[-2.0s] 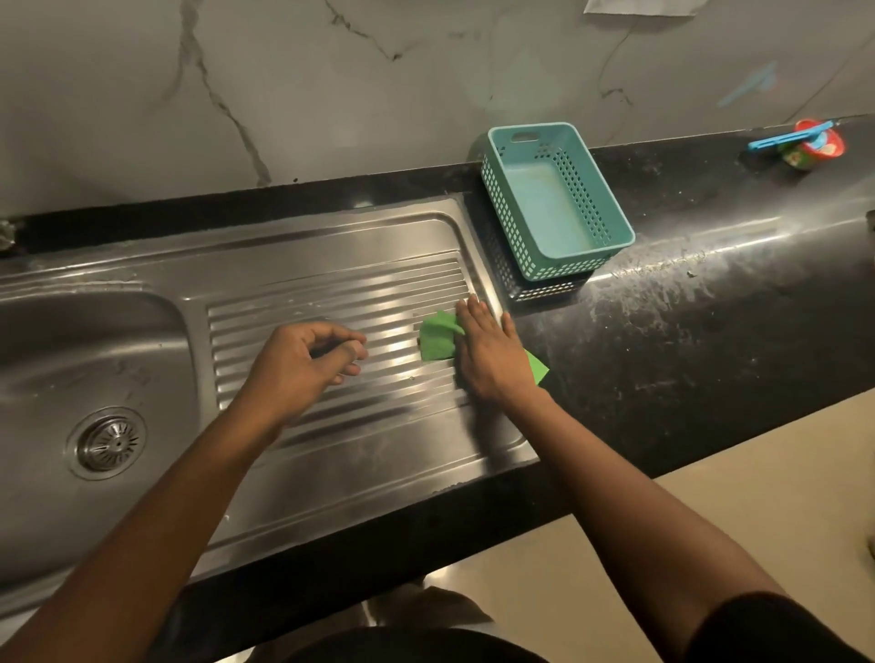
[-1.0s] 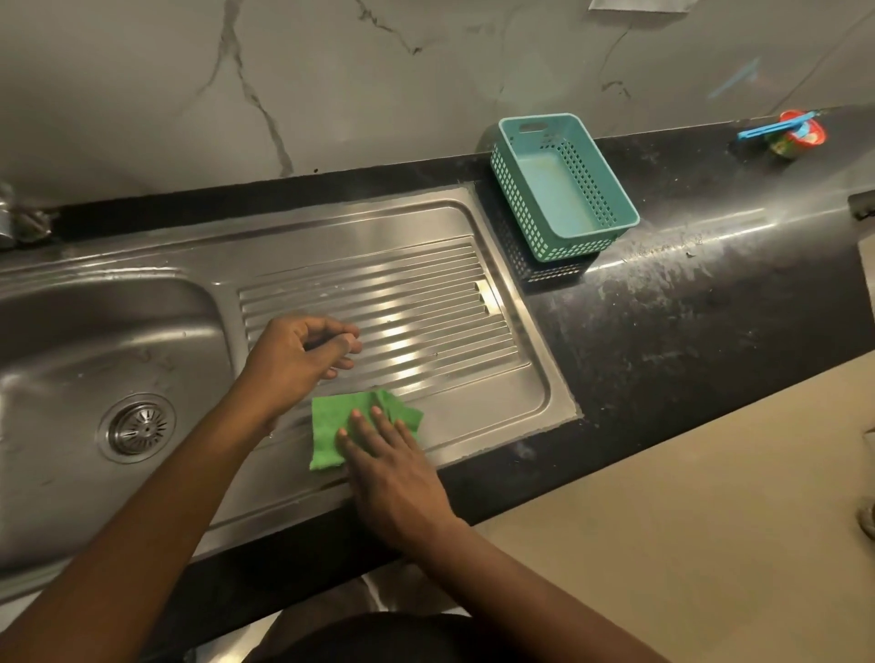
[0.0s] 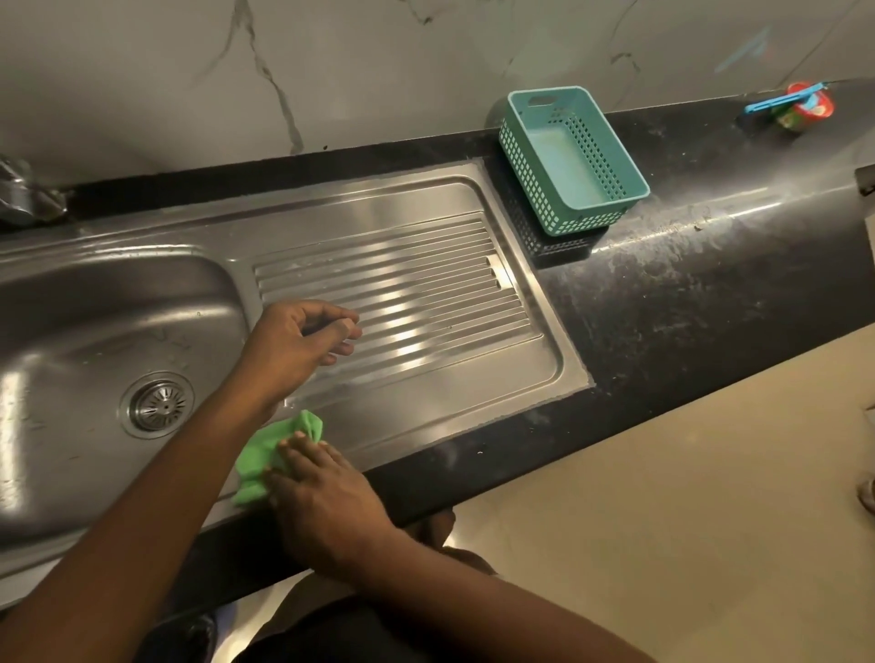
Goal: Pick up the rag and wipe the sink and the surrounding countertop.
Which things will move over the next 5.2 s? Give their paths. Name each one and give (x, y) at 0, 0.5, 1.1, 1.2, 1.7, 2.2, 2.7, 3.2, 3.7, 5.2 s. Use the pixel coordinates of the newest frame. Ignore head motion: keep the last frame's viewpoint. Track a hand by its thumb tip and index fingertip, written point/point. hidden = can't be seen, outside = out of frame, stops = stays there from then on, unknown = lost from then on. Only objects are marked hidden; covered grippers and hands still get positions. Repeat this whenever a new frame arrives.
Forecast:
green rag: (271, 451) (554, 346) (336, 373) (420, 345) (404, 350) (382, 363) (417, 354) (420, 349) (366, 335) (498, 303)
left hand: (347, 322)/(356, 319) (330, 309)/(341, 306) (248, 325)/(261, 320) (252, 327)/(264, 322) (274, 325)/(287, 321) (286, 317)/(298, 313) (279, 322)/(291, 317) (262, 319)/(274, 315) (250, 318)/(262, 313) (277, 298)/(287, 296)
right hand: (278, 503)/(273, 467) (551, 374)/(553, 352) (329, 429)/(306, 394) (402, 391)/(390, 354) (384, 390)/(394, 352) (377, 411)/(373, 375) (356, 412)/(389, 365) (404, 410)/(406, 365) (322, 401)/(351, 346) (450, 338)/(486, 308)

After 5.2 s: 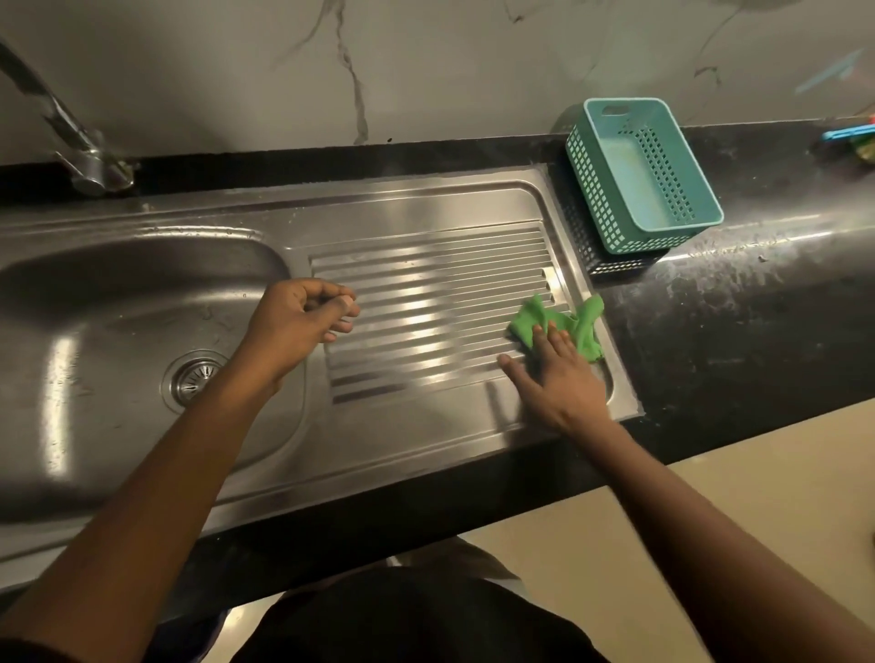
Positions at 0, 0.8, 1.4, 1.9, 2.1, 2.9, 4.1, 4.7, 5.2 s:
green rag: (558, 323) (496, 296) (350, 324) (501, 314) (387, 334) (463, 326) (350, 316) (535, 284) (347, 302)
left hand: (343, 298)/(352, 296) (329, 290)/(339, 287) (317, 281)/(326, 277) (328, 277)/(337, 275) (322, 280)/(331, 277) (338, 285)/(345, 280) (317, 280)/(327, 276) (332, 270)/(340, 266) (319, 274)/(329, 268)
right hand: (508, 354)/(541, 324) (455, 339)/(479, 298) (294, 405)/(322, 338) (428, 351)/(475, 317) (305, 397)/(362, 351) (399, 367)/(436, 348) (275, 384)/(314, 338) (490, 317)/(513, 295) (270, 381)/(304, 331)

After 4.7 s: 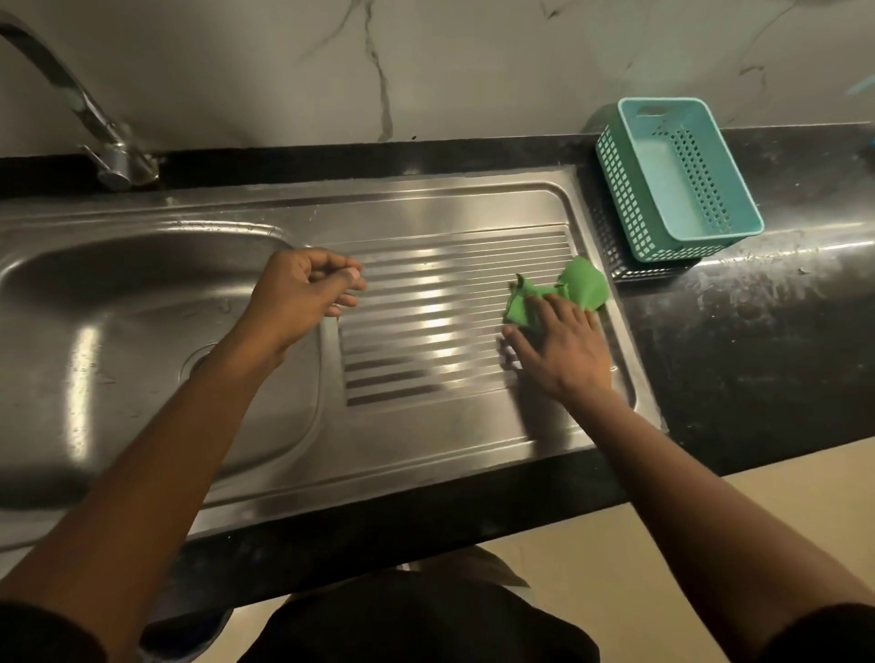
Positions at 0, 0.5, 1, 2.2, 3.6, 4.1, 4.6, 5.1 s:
green rag: (558, 291) (365, 304) (568, 271) (562, 259) (547, 256) (355, 270) (566, 244) (379, 258)
left hand: (351, 272)/(359, 267) (338, 276)/(348, 270) (321, 274)/(333, 270) (327, 273)/(339, 270) (298, 267)/(310, 262) (307, 270)/(316, 263) (336, 261)/(345, 257) (311, 253)/(320, 247)
right hand: (510, 324)/(534, 301) (285, 381)/(320, 330) (529, 304)/(550, 274) (518, 280)/(544, 261) (475, 262)/(529, 252) (287, 327)/(318, 284) (528, 259)/(562, 245) (290, 309)/(341, 268)

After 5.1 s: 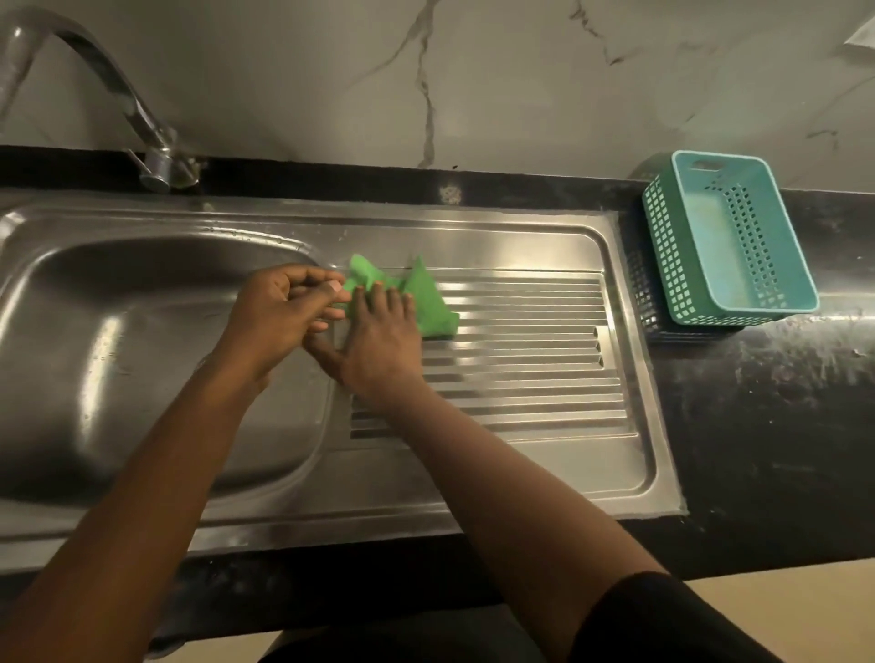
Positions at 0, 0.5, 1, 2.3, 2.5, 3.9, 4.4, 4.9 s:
green rag: (403, 290) (534, 291) (532, 279) (408, 242) (371, 259) (458, 255) (583, 247) (365, 313)
left hand: (335, 283)/(344, 277) (322, 293)/(332, 289) (311, 291)/(325, 287) (323, 281)/(334, 274) (321, 274)/(335, 266) (374, 285)/(385, 277) (343, 312)/(356, 305) (306, 329)/(315, 320)
right hand: (307, 334)/(364, 294) (484, 324)/(509, 289) (458, 285)/(519, 269) (340, 288)/(395, 241) (330, 330)/(349, 268) (415, 283)/(436, 251) (552, 271)/(584, 247) (311, 389)/(327, 327)

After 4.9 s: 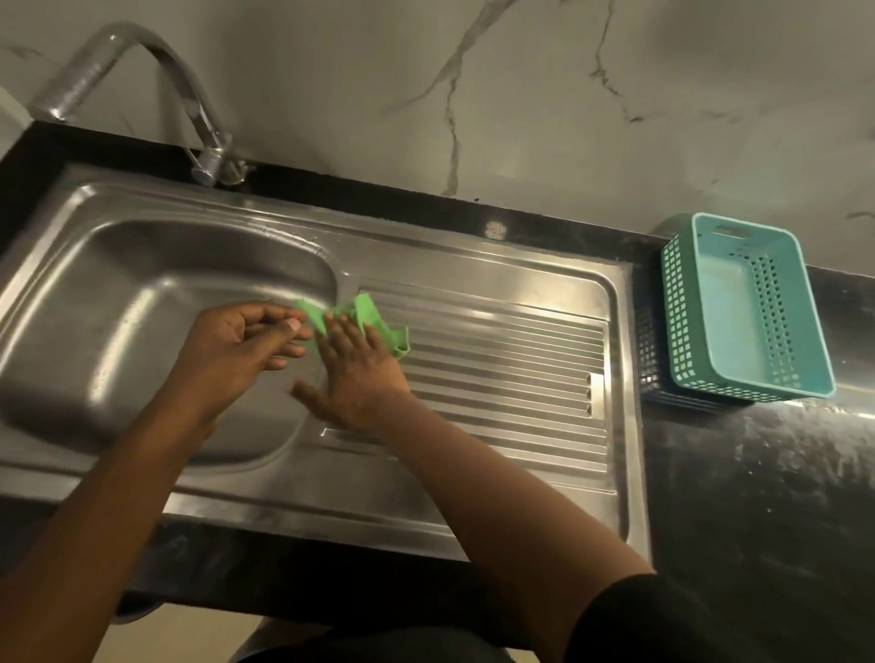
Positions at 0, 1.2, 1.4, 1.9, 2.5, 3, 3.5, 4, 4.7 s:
green rag: (361, 320) (364, 314) (451, 330) (345, 303) (523, 307) (300, 232) (399, 242) (268, 207) (483, 281)
left hand: (293, 321)/(305, 315) (258, 352)/(272, 346) (238, 340)/(252, 335) (202, 337)/(217, 333) (195, 328)/(209, 320) (170, 332)/(177, 320) (159, 336)/(170, 329) (141, 345)/(151, 335) (141, 338)/(151, 330)
right hand: (293, 380)/(325, 327) (309, 357)/(353, 313) (409, 360)/(447, 329) (253, 320)/(326, 295) (458, 285)/(521, 297) (210, 260)/(284, 226) (382, 266)/(419, 245) (265, 252)/(263, 214) (481, 305)/(494, 281)

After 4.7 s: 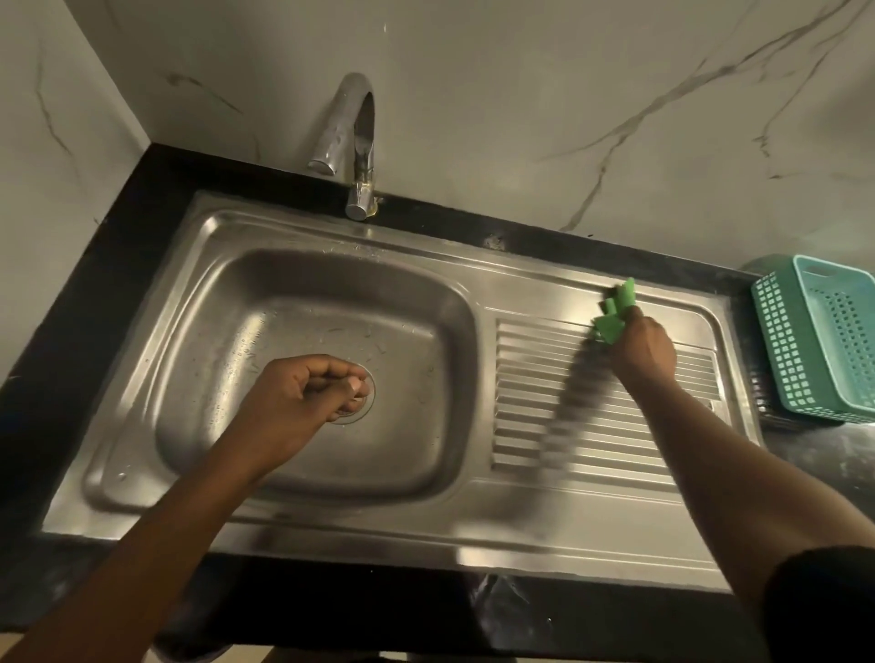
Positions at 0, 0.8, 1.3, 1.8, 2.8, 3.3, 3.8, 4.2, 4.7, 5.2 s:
green rag: (614, 314) (461, 309) (488, 445) (613, 491) (570, 535) (650, 524) (701, 521) (565, 513) (601, 485) (448, 462)
left hand: (351, 382)/(363, 374) (368, 406)/(382, 397) (388, 444)/(400, 436) (455, 485)/(469, 480) (499, 526)/(512, 517) (458, 519)/(476, 516) (485, 498)/(499, 490) (483, 492)/(498, 486) (422, 466)/(439, 463) (370, 474)/(388, 468)
right hand: (616, 338)/(624, 315) (459, 348)/(456, 335) (498, 500)/(486, 450) (638, 534)/(626, 509) (565, 561)/(567, 557) (639, 547)/(640, 526) (692, 546)/(684, 534) (562, 559)/(569, 534) (609, 516)/(610, 487) (467, 481)/(451, 452)

